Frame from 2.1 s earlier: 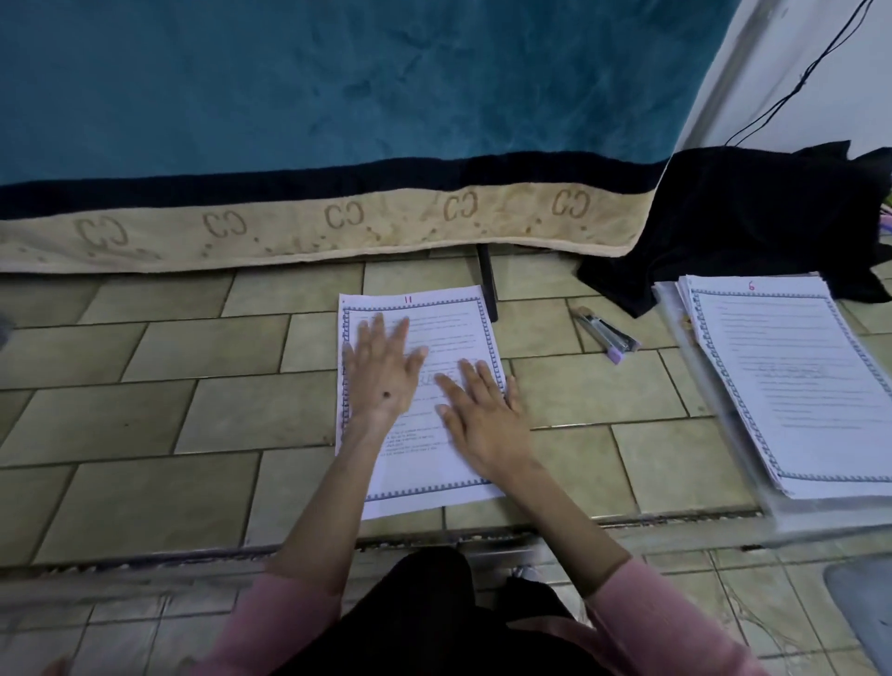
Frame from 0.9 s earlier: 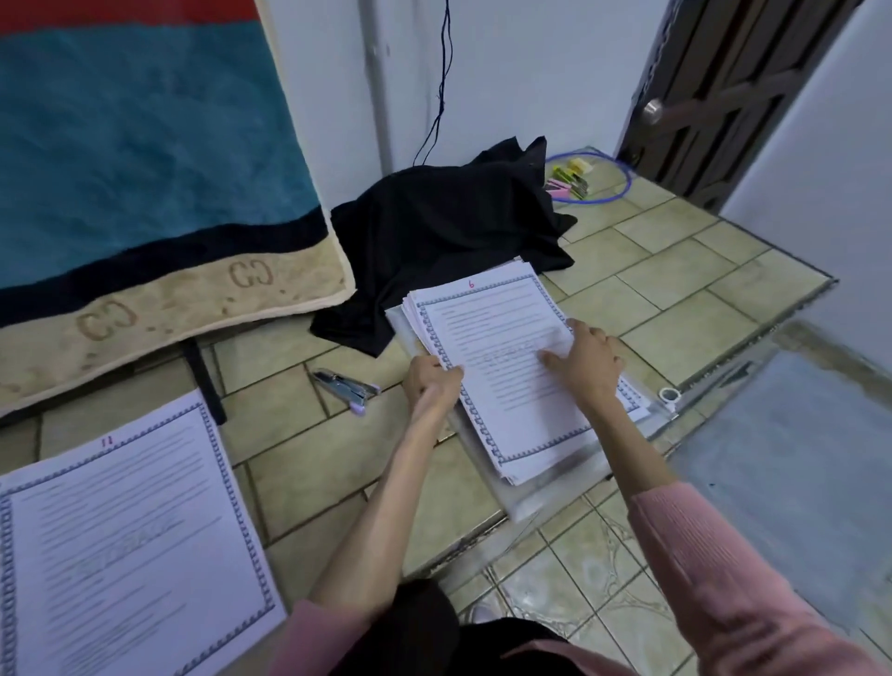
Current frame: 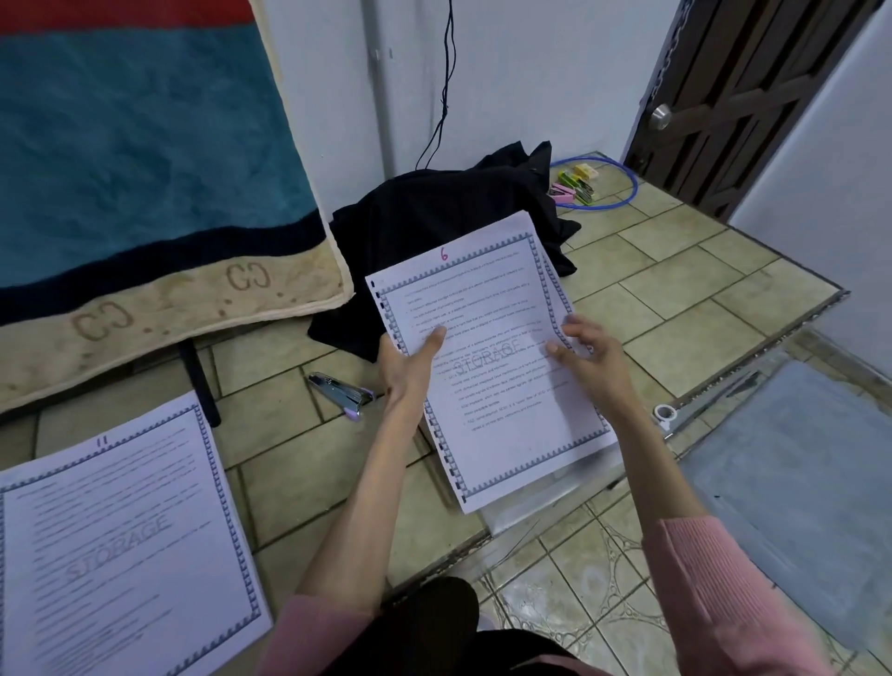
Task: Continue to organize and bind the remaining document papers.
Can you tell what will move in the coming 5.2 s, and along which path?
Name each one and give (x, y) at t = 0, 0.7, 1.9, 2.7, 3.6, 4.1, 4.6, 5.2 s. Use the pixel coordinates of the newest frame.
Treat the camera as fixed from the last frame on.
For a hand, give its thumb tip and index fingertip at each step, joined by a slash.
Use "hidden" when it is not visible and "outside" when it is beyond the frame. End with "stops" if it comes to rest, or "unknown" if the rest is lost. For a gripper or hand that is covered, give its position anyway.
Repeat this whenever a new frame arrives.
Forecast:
bound paper packet marked 1: hidden (530, 458) (530, 458) (432, 372) (124, 564) (84, 570) outside (9, 434)
bound paper packet marked 6: (491, 357) (464, 324) (108, 579) (108, 579) hidden hidden hidden hidden
left hand: (443, 330)/(415, 324) (410, 316)/(385, 307) (299, 397)/(295, 376) (379, 394)/(362, 369) (66, 576)/(26, 596) (11, 588)/outside outside (9, 529)/outside
right hand: (543, 343)/(549, 329) (531, 310)/(545, 257) (441, 348)/(442, 331) (487, 367)/(487, 346) (197, 509)/(216, 486) (143, 520)/(151, 477) (87, 489)/(82, 434) (98, 450)/(112, 432)

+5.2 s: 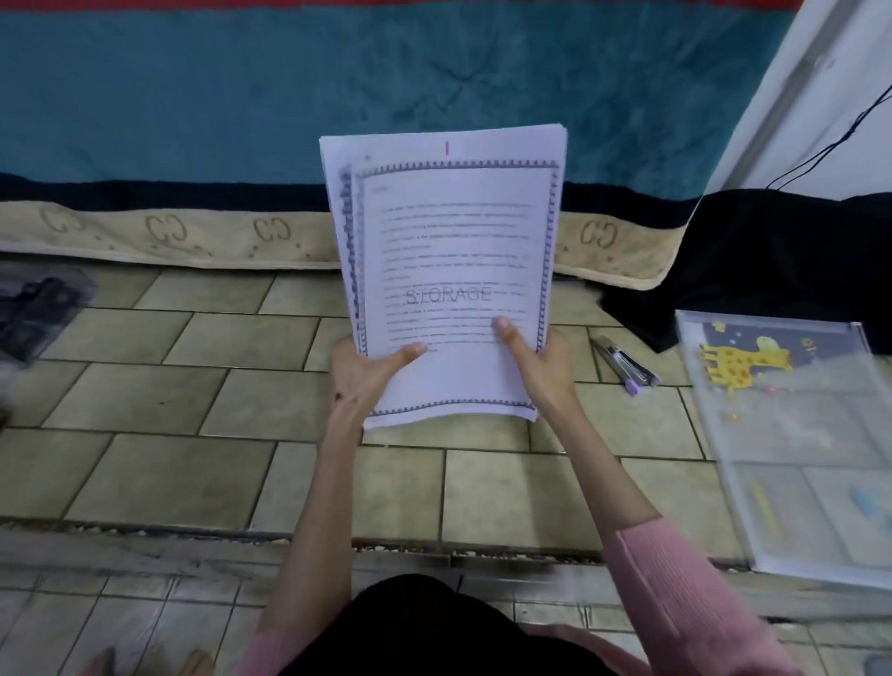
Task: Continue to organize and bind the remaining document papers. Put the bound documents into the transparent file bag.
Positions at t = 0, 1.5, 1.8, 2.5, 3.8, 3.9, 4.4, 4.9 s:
bound paper packet marked 1: (447, 283) (402, 394) (402, 394) (445, 394) (557, 387) (574, 382) (565, 428) (540, 396)
transparent zip file bag with giraffe print: (794, 432) (841, 421) (598, 371) (353, 396) (361, 402) (361, 403) (359, 401) (353, 414)
left hand: (425, 344)/(401, 327) (744, 379)/(762, 359) (490, 322)/(488, 307) (392, 378)/(373, 351) (450, 375)/(436, 381) (440, 372)/(434, 377) (427, 365)/(425, 373) (444, 384)/(441, 382)
right hand: (498, 319)/(499, 312) outside (665, 343)/(663, 358) (471, 333)/(477, 361) (603, 364)/(595, 345) (621, 361)/(612, 341) (609, 399)/(596, 383) (579, 374)/(564, 362)

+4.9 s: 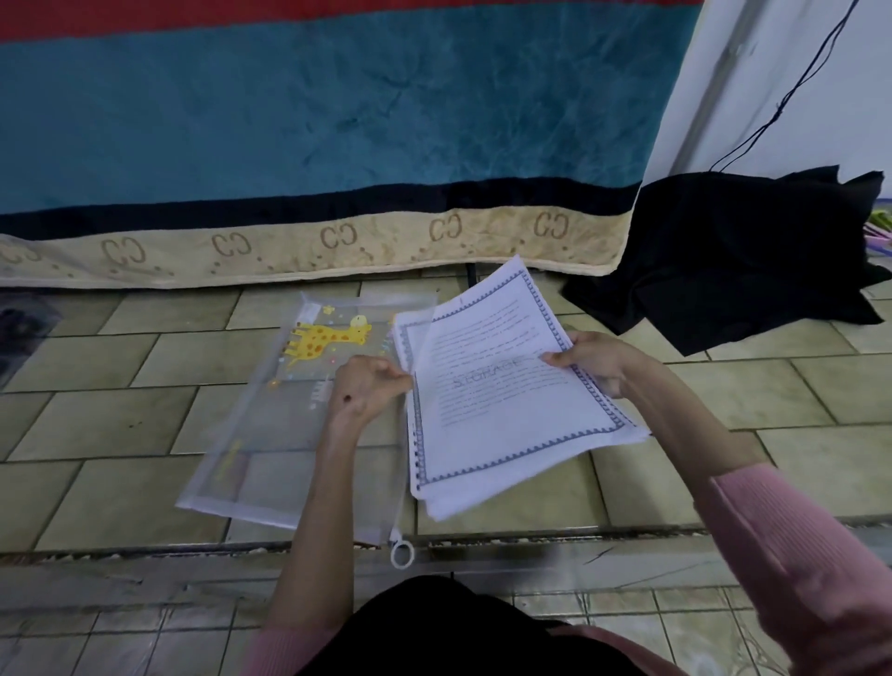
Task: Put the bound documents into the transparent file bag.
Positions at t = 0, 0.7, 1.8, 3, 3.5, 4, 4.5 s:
bound paper packet marked 1: (509, 386) (474, 392) (465, 393) (420, 396) (452, 306) (449, 330) (473, 321)
transparent zip file bag with giraffe print: (314, 415) (297, 407) (292, 405) (421, 402) (451, 298) (446, 317) (461, 311)
left hand: (411, 381)/(409, 380) (370, 404)/(394, 375) (346, 399)/(396, 382) (304, 367)/(318, 404) (305, 257)/(307, 271) (330, 275)/(326, 280) (608, 178)/(582, 151)
right hand: (541, 361)/(527, 350) (521, 389)/(514, 382) (518, 388)/(517, 376) (461, 388)/(454, 382) (468, 257)/(474, 243) (694, 234)/(704, 222) (646, 231)/(627, 226)

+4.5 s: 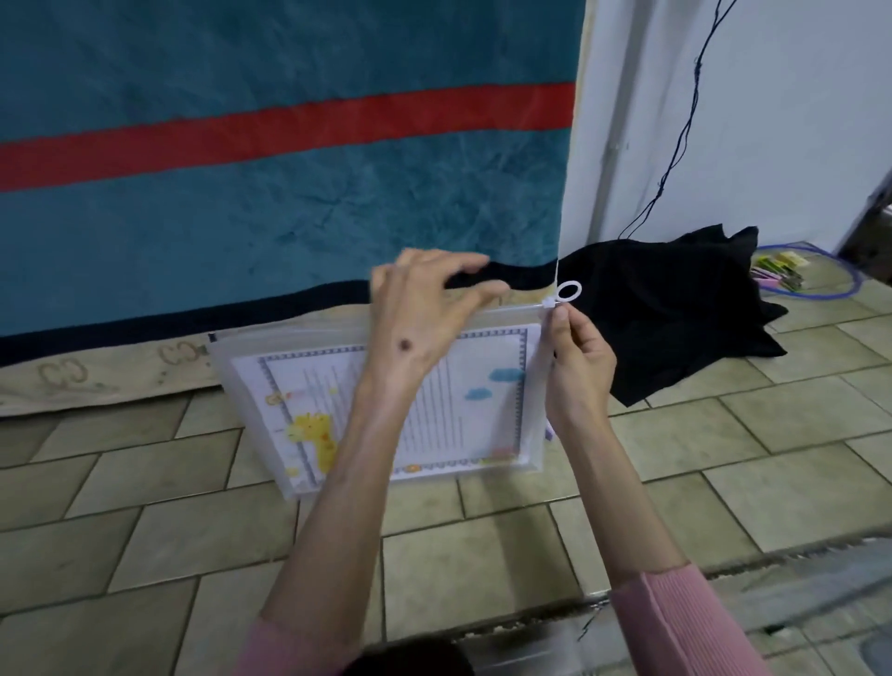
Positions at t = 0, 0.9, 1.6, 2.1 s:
bound paper packet marked 1: (418, 404) (418, 398) (411, 459) (419, 496)
transparent zip file bag with giraffe print: (404, 397) (418, 391) (411, 457) (419, 492)
left hand: (508, 275)/(486, 252) (314, 321)/(301, 312) (285, 409)/(261, 404) (329, 454)/(310, 433)
right hand: (556, 308)/(541, 305) (574, 301)/(565, 296) (510, 382)/(513, 355) (492, 438)/(497, 419)

